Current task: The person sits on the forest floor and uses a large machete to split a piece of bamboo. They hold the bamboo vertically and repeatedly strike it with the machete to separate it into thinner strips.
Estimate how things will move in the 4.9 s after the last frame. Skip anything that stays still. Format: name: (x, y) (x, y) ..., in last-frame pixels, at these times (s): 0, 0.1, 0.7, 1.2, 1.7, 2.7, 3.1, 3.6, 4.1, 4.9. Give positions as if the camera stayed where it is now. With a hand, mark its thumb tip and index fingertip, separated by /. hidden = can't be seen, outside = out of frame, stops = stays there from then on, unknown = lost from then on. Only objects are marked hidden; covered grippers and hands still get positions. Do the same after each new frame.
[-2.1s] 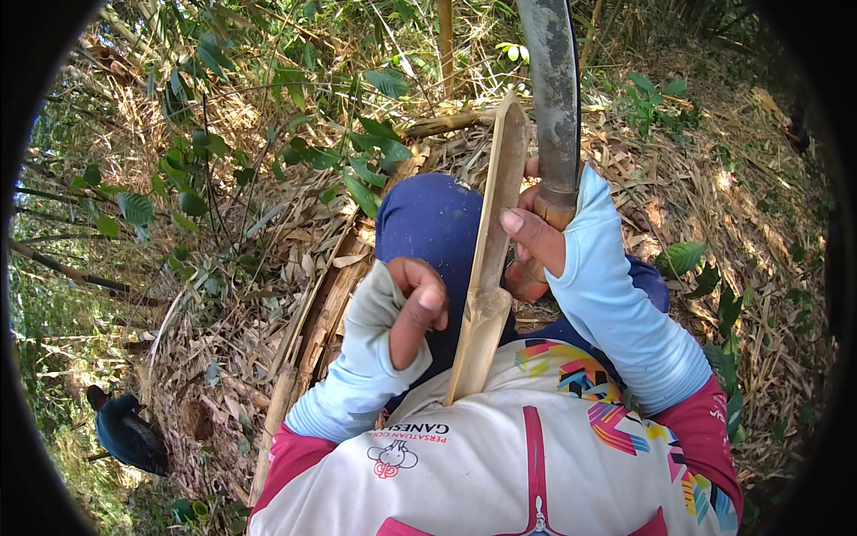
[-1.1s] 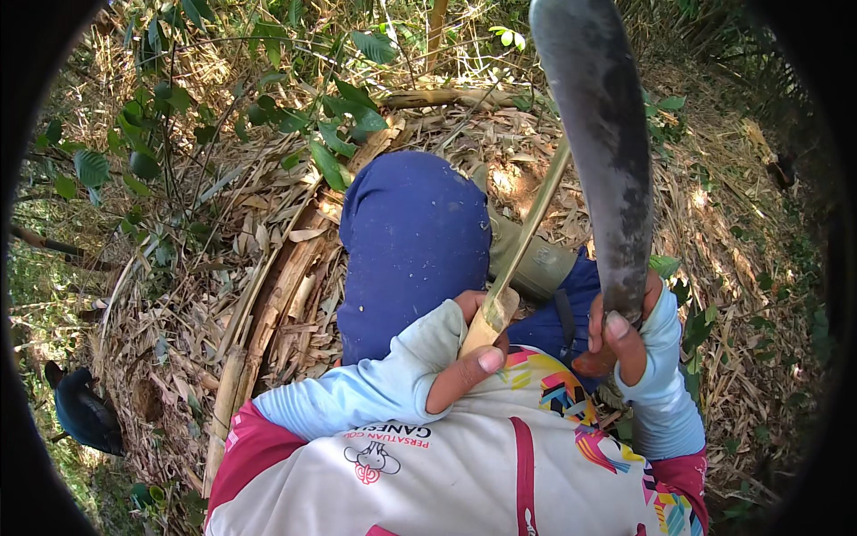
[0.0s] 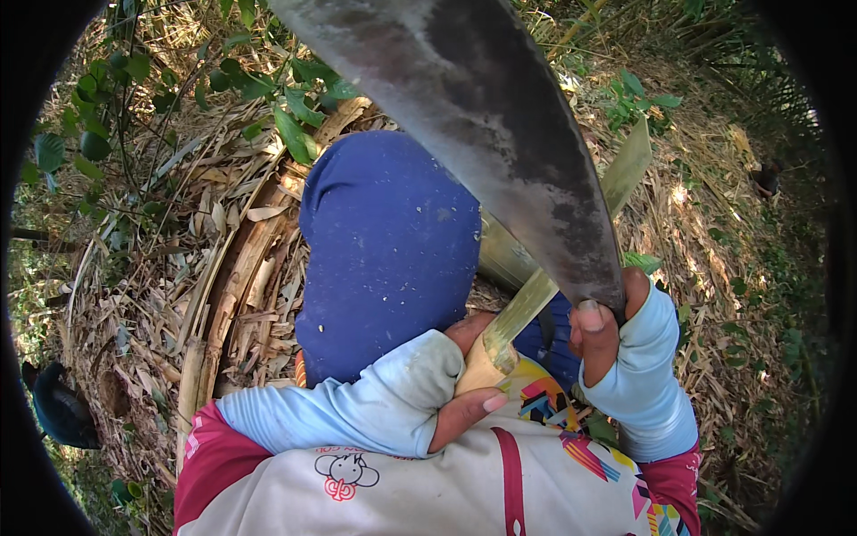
large steel machete: (516, 167) (521, 169) (549, 167) (559, 166) (530, 185) (508, 202) (519, 189) (445, 256) (439, 313) (445, 387)
carved pointed bamboo piece: (536, 295) (537, 296) (548, 305) (549, 302) (547, 307) (543, 322) (549, 317) (580, 287) (563, 309) (560, 313)
left hand: (499, 399)/(512, 323) (498, 398)/(512, 322) (506, 408)/(520, 335) (500, 409)/(514, 342) (502, 406)/(519, 340) (495, 410)/(519, 341) (502, 406)/(523, 333) (502, 406)/(523, 336) (495, 406)/(517, 363) (509, 414)/(527, 353)
right hand: (572, 306)/(586, 300) (572, 311)/(586, 305) (583, 317)/(591, 315) (587, 314)/(594, 312) (583, 320)/(589, 315) (588, 325)/(600, 334) (578, 336)/(597, 347) (572, 346)/(591, 348) (578, 359)/(589, 345) (577, 384)/(591, 358)

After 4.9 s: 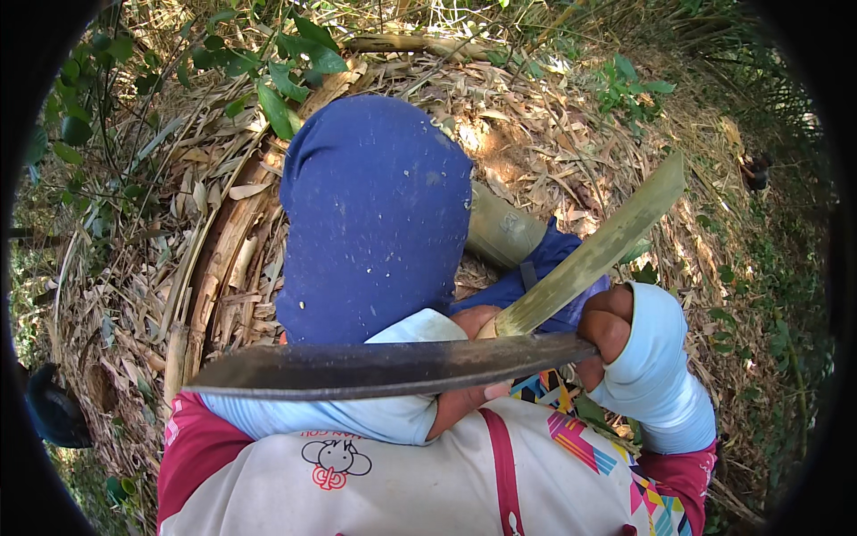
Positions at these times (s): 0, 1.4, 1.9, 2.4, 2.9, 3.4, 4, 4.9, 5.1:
large steel machete: (435, 366) (607, 145) (674, 161) (620, 154) (388, 209) (611, 146) (470, 261) (469, 431) (468, 438)
carved pointed bamboo piece: (556, 288) (554, 279) (545, 274) (533, 279) (518, 226) (512, 258) (533, 239) (579, 318) (583, 317)
left hand: (504, 394)/(522, 329) (512, 387)/(526, 325) (510, 371)/(530, 307) (506, 367)/(497, 274) (506, 336)/(475, 255) (505, 367)/(516, 294) (515, 366)/(497, 263) (536, 392)/(544, 339) (536, 398)/(551, 345)
right hand: (573, 363)/(589, 335) (601, 300)/(592, 293) (584, 326)/(588, 296) (549, 311)/(555, 280) (524, 299)/(535, 271) (530, 278)/(527, 276) (597, 341)/(609, 302) (591, 359)/(578, 334) (584, 360)/(575, 332)

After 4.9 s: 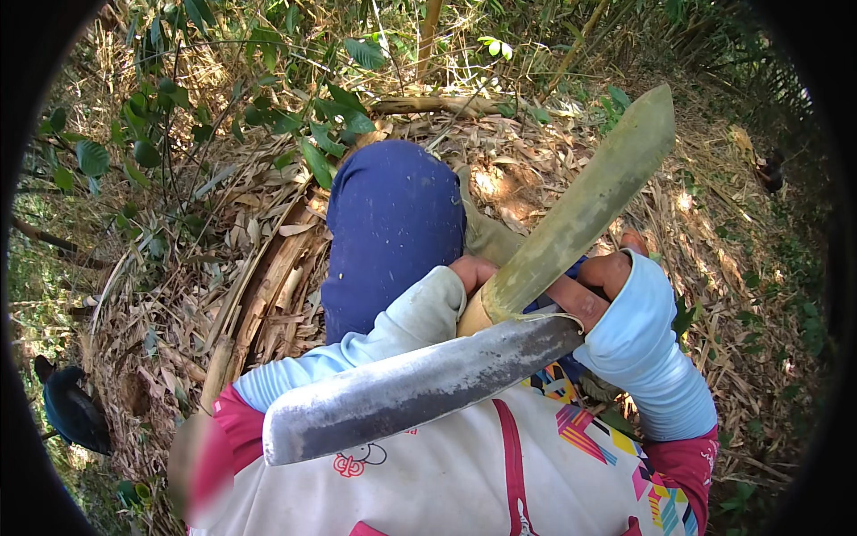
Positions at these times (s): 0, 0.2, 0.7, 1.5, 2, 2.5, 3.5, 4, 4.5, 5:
large steel machete: (462, 373) (463, 383) (455, 386) (433, 351) (493, 126) (562, 122) (435, 390) (452, 386) (451, 400) (448, 409)
carved pointed bamboo piece: (536, 264) (542, 267) (542, 269) (500, 240) (473, 229) (465, 227) (484, 248) (534, 292) (532, 312) (535, 325)
left hand: (509, 325)/(514, 288) (513, 336)/(523, 295) (497, 316)/(520, 298) (497, 304)/(484, 262) (479, 302)/(450, 255) (466, 300)/(463, 262) (466, 335)/(484, 283) (499, 366)/(504, 294) (511, 425)/(503, 352) (497, 415)/(490, 339)
right hand: (562, 308)/(540, 279) (558, 311)/(540, 281) (540, 305)/(525, 287) (536, 320)/(522, 271) (477, 266)/(500, 256) (552, 253)/(559, 222) (556, 339)/(545, 306) (557, 334)/(546, 304) (548, 338)/(537, 310) (542, 339)/(530, 320)

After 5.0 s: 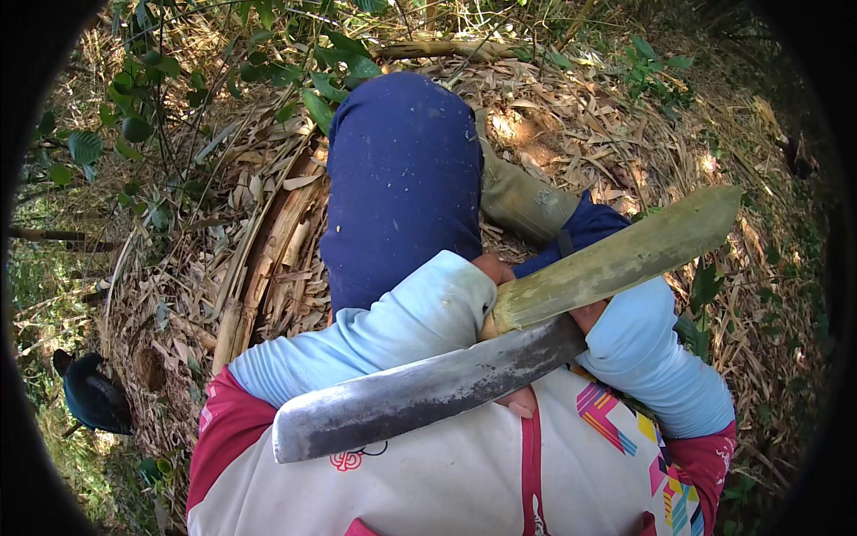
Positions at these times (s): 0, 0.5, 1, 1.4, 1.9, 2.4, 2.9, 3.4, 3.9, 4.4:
large steel machete: (462, 381) (465, 376) (462, 370) (461, 372) (459, 368) (460, 354) (458, 347) (445, 191) (527, 104) (433, 258)
carved pointed bamboo piece: (562, 285) (564, 280) (560, 273) (560, 278) (557, 276) (550, 267) (548, 260) (521, 223) (514, 221) (512, 203)
left hand: (516, 390)/(511, 299) (513, 360)/(516, 292) (515, 343)/(510, 287) (526, 395)/(511, 301) (522, 374)/(509, 289) (520, 362)/(511, 277) (526, 362)/(520, 279) (503, 304)/(513, 250) (494, 293)/(499, 248) (502, 296)/(500, 237)
right hand: (570, 303)/(557, 279) (569, 305)/(555, 281) (567, 306)/(559, 279) (565, 311)/(557, 283) (565, 312)/(562, 287) (565, 314)/(567, 295) (567, 315)/(562, 294) (531, 306)/(545, 272) (524, 261)/(531, 244) (549, 294)/(549, 261)

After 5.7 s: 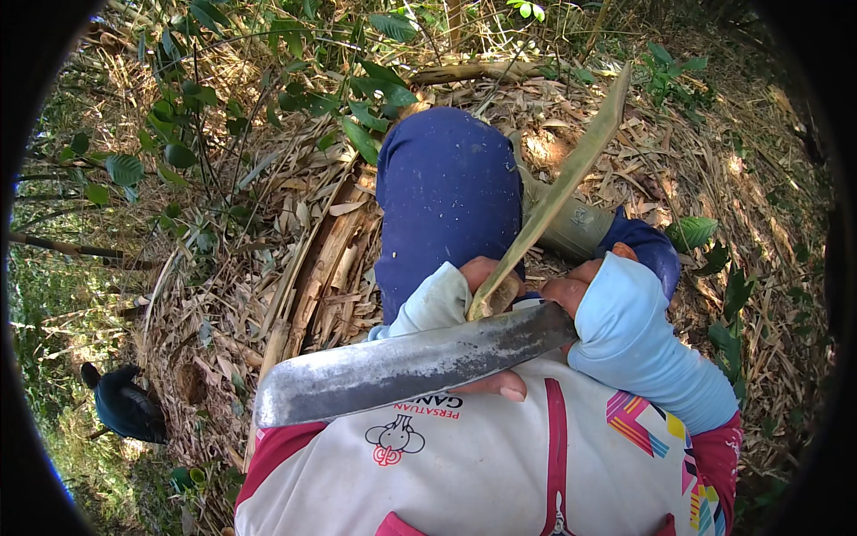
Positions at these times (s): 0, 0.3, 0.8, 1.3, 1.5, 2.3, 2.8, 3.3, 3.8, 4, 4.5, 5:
large steel machete: (449, 358) (450, 363) (453, 370) (456, 366) (456, 366) (456, 343) (445, 358) (436, 357) (429, 341) (432, 334) (470, 326) (466, 337)
carved pointed bamboo piece: (520, 248) (532, 261) (540, 263) (544, 267) (545, 268) (512, 248) (502, 245) (496, 245) (486, 243) (481, 239) (489, 232) (508, 241)
left hand: (523, 398)/(519, 290) (517, 405)/(512, 305) (521, 414)/(524, 313) (525, 408)/(524, 309) (526, 408)/(522, 309) (517, 396)/(507, 292) (499, 375)/(493, 299) (495, 371)/(482, 302) (508, 378)/(489, 298) (507, 366)/(488, 294) (519, 376)/(503, 287) (532, 384)/(506, 289)
right hand: (560, 338)/(551, 295) (562, 334)/(556, 299) (563, 333)/(559, 308) (571, 319)/(569, 301) (574, 322)/(571, 307) (563, 344)/(557, 307) (555, 344)/(544, 302) (547, 343)/(539, 306) (552, 348)/(542, 300) (553, 316)/(549, 301) (576, 298)/(567, 273) (580, 322)/(577, 303)

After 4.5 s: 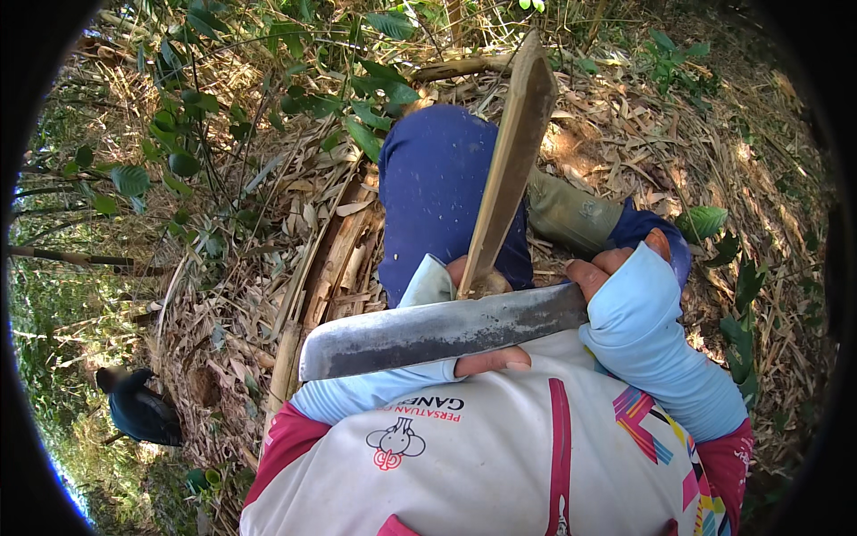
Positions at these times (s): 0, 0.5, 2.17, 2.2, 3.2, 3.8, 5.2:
large steel machete: (475, 326) (471, 337) (559, 99) (551, 100) (523, 103) (508, 124) (464, 207)
carved pointed bamboo piece: (490, 230) (510, 239) (539, 209) (540, 208) (551, 214) (554, 224) (563, 196)
left hand: (523, 377)/(508, 286) (536, 385)/(510, 288) (548, 287)/(543, 228) (548, 287)/(545, 229) (548, 287)/(558, 226) (548, 295)/(557, 234) (551, 289)/(567, 233)
right hand: (583, 295)/(573, 269) (586, 320)/(583, 300) (613, 198)/(601, 180) (610, 195)/(599, 175) (574, 189)/(595, 201) (578, 200)/(596, 211) (569, 248)/(597, 241)

